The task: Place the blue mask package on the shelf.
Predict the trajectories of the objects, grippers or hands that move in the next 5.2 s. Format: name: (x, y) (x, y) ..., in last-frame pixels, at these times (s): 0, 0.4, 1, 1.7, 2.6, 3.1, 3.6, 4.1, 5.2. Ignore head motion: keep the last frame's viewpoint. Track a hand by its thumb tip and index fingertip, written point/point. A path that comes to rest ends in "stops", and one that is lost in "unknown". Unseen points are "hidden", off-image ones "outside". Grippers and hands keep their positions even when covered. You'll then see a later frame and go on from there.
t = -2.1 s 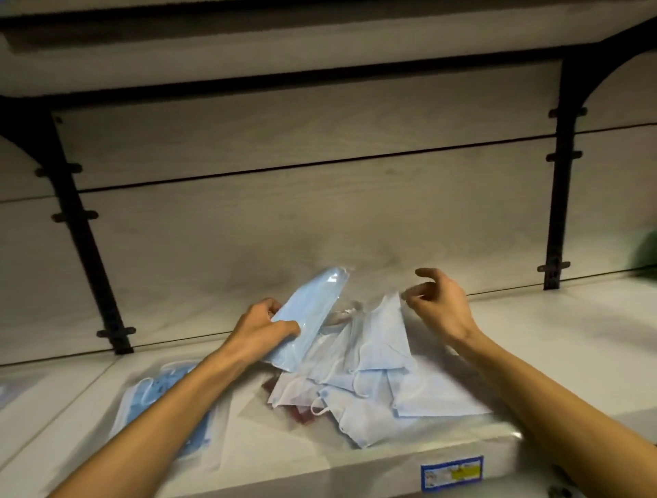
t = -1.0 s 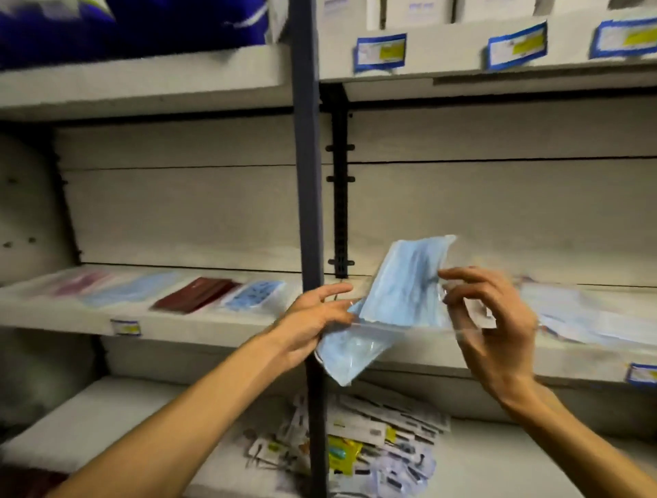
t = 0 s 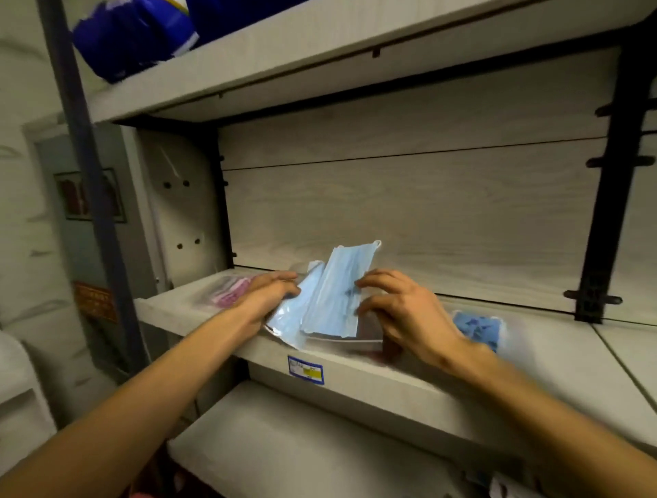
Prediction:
plain blue mask package: (295, 308) (273, 313) hidden hidden hidden hidden hidden hidden hidden
plain blue mask package: (341, 292) (310, 302) (300, 306) stops
left hand: (299, 293)/(300, 278) (295, 282)/(295, 289) (298, 294)/(289, 292) (488, 414)/(477, 371) outside outside outside outside outside
right hand: (375, 311)/(360, 311) (341, 303)/(325, 304) (343, 313)/(328, 296) outside/(576, 420) unknown

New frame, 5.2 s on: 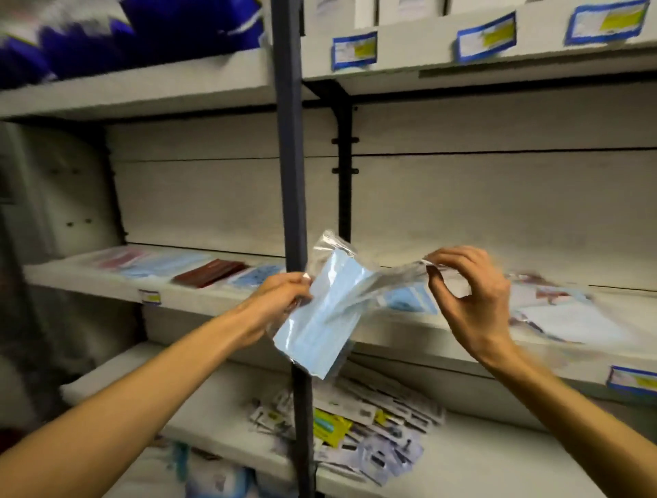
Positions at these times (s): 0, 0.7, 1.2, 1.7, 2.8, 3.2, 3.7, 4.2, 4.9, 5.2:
plain blue mask package: (323, 311) (125, 303) (146, 256) (163, 266) stops
patterned blue mask package: (385, 282) (156, 301) (178, 254) (211, 247) (259, 276) stops
patterned blue mask package: (501, 299) (501, 299) (501, 299) (501, 299) (501, 299) (501, 299) (501, 299) (501, 299) (497, 304) (505, 262)
patterned blue mask package: (575, 322) (575, 322) (575, 322) (575, 322) (575, 322) (575, 322) (575, 322) (575, 322) (620, 272) (602, 260)
left hand: (310, 299)/(318, 296) (114, 277)/(121, 282) (134, 245)/(146, 238) (153, 255)/(156, 238) (234, 281)/(247, 261) (287, 323)/(303, 304) (441, 334)/(448, 315) (494, 281)/(496, 281) (538, 302)/(513, 287) (502, 249)/(502, 253)
right hand: (432, 269)/(431, 262) (186, 290)/(184, 284) (210, 243)/(203, 240) (239, 244)/(229, 239) (260, 289)/(258, 269) (389, 334)/(395, 301) (547, 387)/(571, 343) (578, 323)/(598, 342) (628, 258)/(615, 261) (621, 253)/(605, 250)

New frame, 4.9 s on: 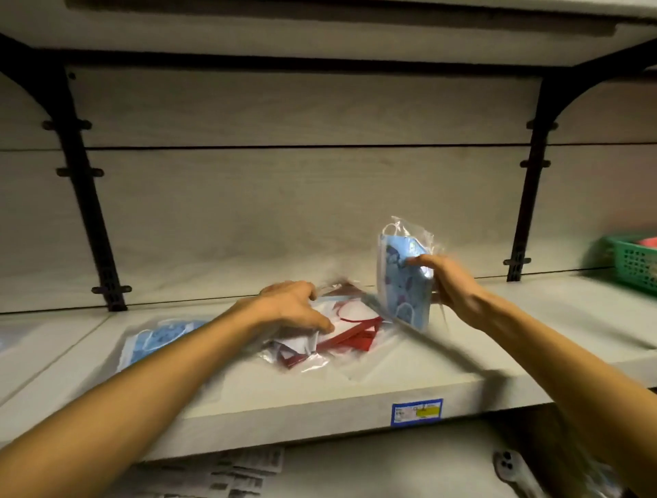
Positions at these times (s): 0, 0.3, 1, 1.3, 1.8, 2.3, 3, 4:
patterned blue mask package: (296, 337) (291, 287) (104, 328) (65, 390) outside outside outside hidden
patterned blue mask package: (407, 277) (394, 263) (260, 298) (233, 359) (89, 359) outside outside outside
left hand: (334, 327)/(316, 309) (292, 268)/(289, 275) (65, 324)/(94, 322) (19, 382)/(41, 361) outside outside outside outside
right hand: (407, 264)/(401, 267) (405, 258)/(395, 253) (263, 283)/(249, 278) (227, 344)/(218, 341) (79, 334)/(72, 321) outside outside outside

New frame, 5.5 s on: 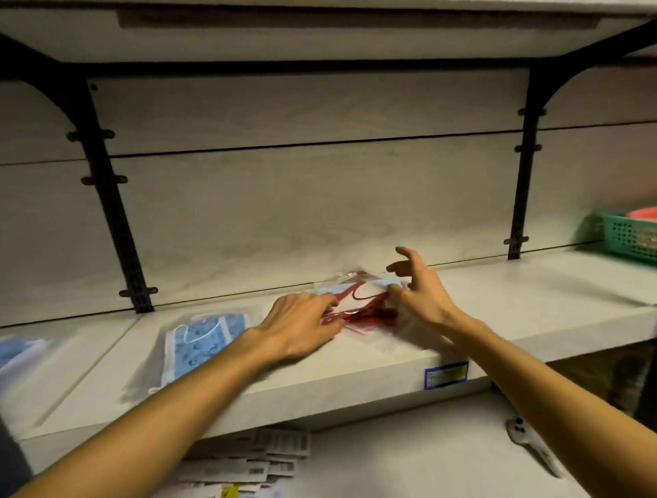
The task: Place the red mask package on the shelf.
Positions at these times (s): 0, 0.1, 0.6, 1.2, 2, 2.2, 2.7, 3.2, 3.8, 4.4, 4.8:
red mask package: (359, 301) (352, 293) (320, 259) (301, 234) (212, 278) (133, 336) outside outside outside outside hidden
red mask package: hidden hidden (332, 304) (341, 290) (316, 251) (279, 281) outside outside outside outside outside
left hand: (342, 317)/(333, 311) (325, 300)/(320, 301) (306, 275)/(303, 271) (293, 256)/(291, 248) (220, 318)/(214, 298) (122, 390)/(119, 365) outside outside outside outside outside
right hand: (390, 286)/(397, 249) (389, 276)/(391, 245) (351, 310)/(353, 285) (371, 277)/(365, 274) (330, 281)/(329, 267) (287, 319)/(286, 306) outside outside outside outside outside

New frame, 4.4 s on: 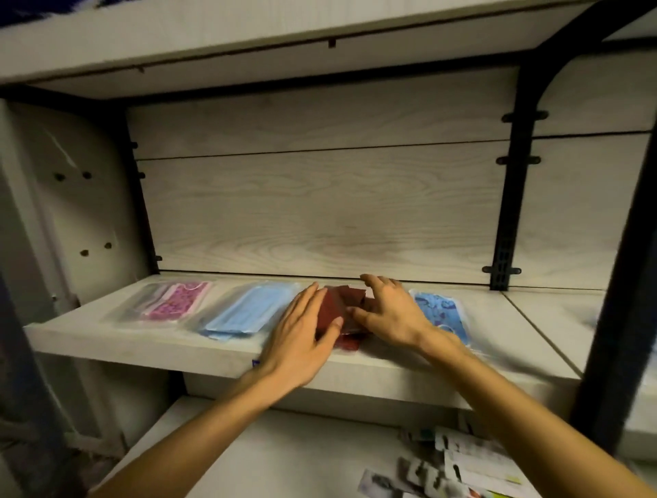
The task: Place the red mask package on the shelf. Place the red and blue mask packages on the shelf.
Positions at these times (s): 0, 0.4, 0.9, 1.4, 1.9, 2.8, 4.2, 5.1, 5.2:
red mask package: (354, 306) (337, 311) (337, 311) (337, 311) (337, 311) (337, 311) (337, 311) hidden hidden
red mask package: outside outside outside outside outside outside outside (357, 363) (329, 345)
plain blue mask package: outside outside outside outside outside outside outside (433, 374) (410, 342)
left hand: (339, 316)/(321, 280) (361, 389)/(355, 343) outside outside outside outside outside (351, 389)/(353, 367) (325, 361)/(320, 338)
right hand: (349, 309)/(364, 275) (423, 377)/(425, 328) outside outside outside outside outside (448, 356)/(449, 352) (424, 329)/(427, 329)

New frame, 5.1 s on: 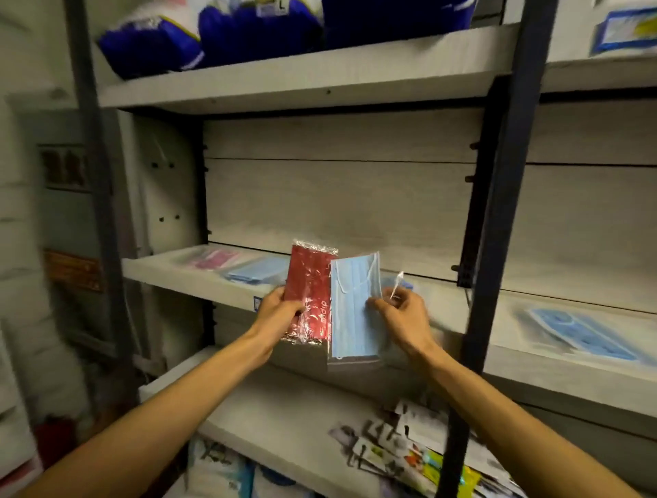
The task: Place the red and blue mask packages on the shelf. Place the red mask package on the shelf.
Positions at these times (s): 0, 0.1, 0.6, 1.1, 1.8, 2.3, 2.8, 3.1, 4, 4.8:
red mask package: (309, 293) (298, 284) (312, 279) (318, 280) (318, 280) (318, 280) (318, 280) (318, 280) hidden hidden
plain blue mask package: (356, 307) (349, 288) (338, 251) (277, 258) (266, 269) (266, 269) (266, 269) hidden hidden hidden
left hand: (303, 307)/(306, 294) (294, 293)/(293, 279) (305, 265)/(305, 264) (258, 246)/(263, 248) (258, 249)/(263, 244) (330, 284)/(332, 261) (551, 386)/(558, 355) outside outside outside
right hand: (371, 300)/(375, 300) (363, 284)/(366, 286) (349, 237)/(352, 236) (292, 248)/(302, 241) (287, 249)/(306, 240) (340, 289)/(366, 260) (624, 386)/(633, 350) outside outside outside

